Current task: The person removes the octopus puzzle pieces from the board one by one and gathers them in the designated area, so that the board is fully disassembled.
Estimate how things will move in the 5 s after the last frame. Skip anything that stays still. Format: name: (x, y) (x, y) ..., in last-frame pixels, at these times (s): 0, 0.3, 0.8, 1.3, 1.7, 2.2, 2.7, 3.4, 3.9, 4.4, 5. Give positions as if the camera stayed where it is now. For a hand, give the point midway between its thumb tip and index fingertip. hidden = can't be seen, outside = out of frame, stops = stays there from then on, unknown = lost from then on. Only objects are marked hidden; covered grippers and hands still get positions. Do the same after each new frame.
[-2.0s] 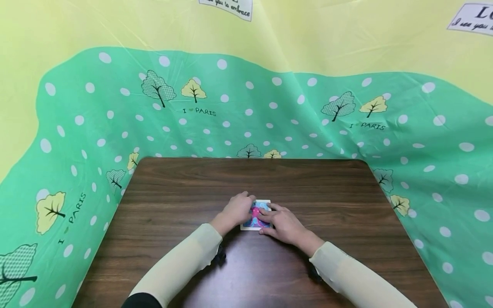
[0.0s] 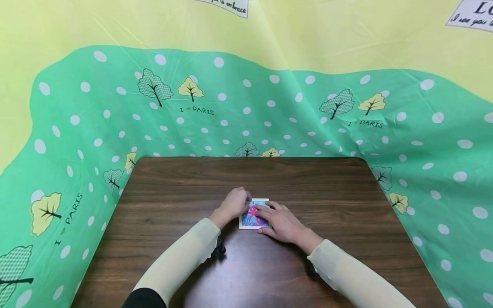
light blue corner puzzle piece: (248, 204) (247, 203) (244, 204) (232, 201) (211, 199) (191, 197) (184, 200) stops
left hand: (256, 203) (257, 203) (253, 201) (240, 197) (219, 194) (197, 193) (189, 197) (188, 198) (200, 195) (225, 196) (252, 203)

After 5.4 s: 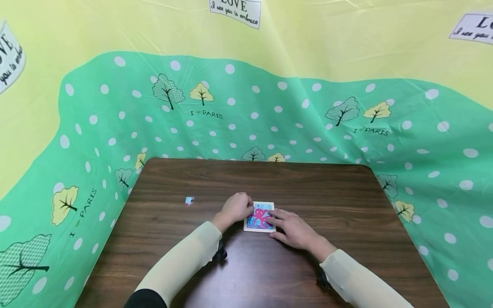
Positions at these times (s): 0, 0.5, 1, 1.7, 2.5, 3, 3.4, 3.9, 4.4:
light blue edge puzzle piece with two tabs: (260, 207) (260, 207) (260, 207) (260, 207) (259, 204) (251, 201) (233, 197) (210, 199) (206, 199)
left hand: (260, 209) (264, 209) (263, 211) (264, 207) (263, 204) (254, 200) (236, 196) (213, 196) (208, 199)

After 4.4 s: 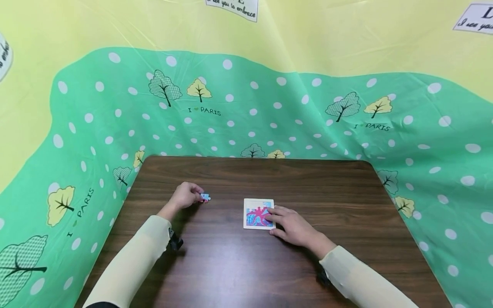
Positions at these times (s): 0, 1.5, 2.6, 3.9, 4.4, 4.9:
left hand: (207, 197) (211, 201) (264, 206) (272, 210) (272, 209) (274, 204)

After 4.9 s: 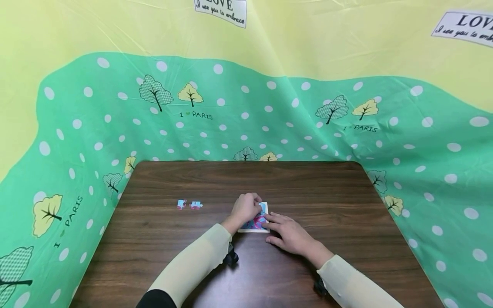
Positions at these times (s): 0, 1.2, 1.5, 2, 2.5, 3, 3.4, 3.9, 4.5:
light blue corner puzzle piece: (263, 206) (251, 205) (236, 204) (218, 202) (212, 203) stops
left hand: (268, 206) (256, 202) (242, 201) (224, 200) (217, 201) (216, 202) (216, 202) (232, 206) (245, 215)

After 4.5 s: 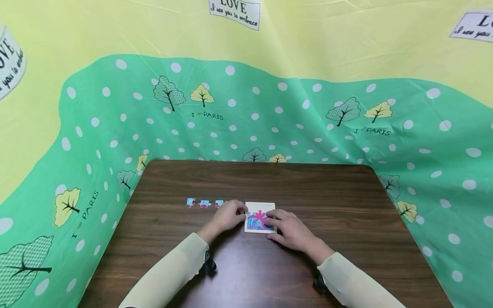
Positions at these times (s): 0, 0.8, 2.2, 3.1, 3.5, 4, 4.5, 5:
pink and blue puzzle piece: (252, 216) (252, 216) (252, 215) (245, 213) (229, 214) (211, 218) (195, 218) (189, 218)
left hand: (254, 215) (258, 216) (257, 216) (250, 210) (234, 211) (214, 215) (197, 216) (191, 215)

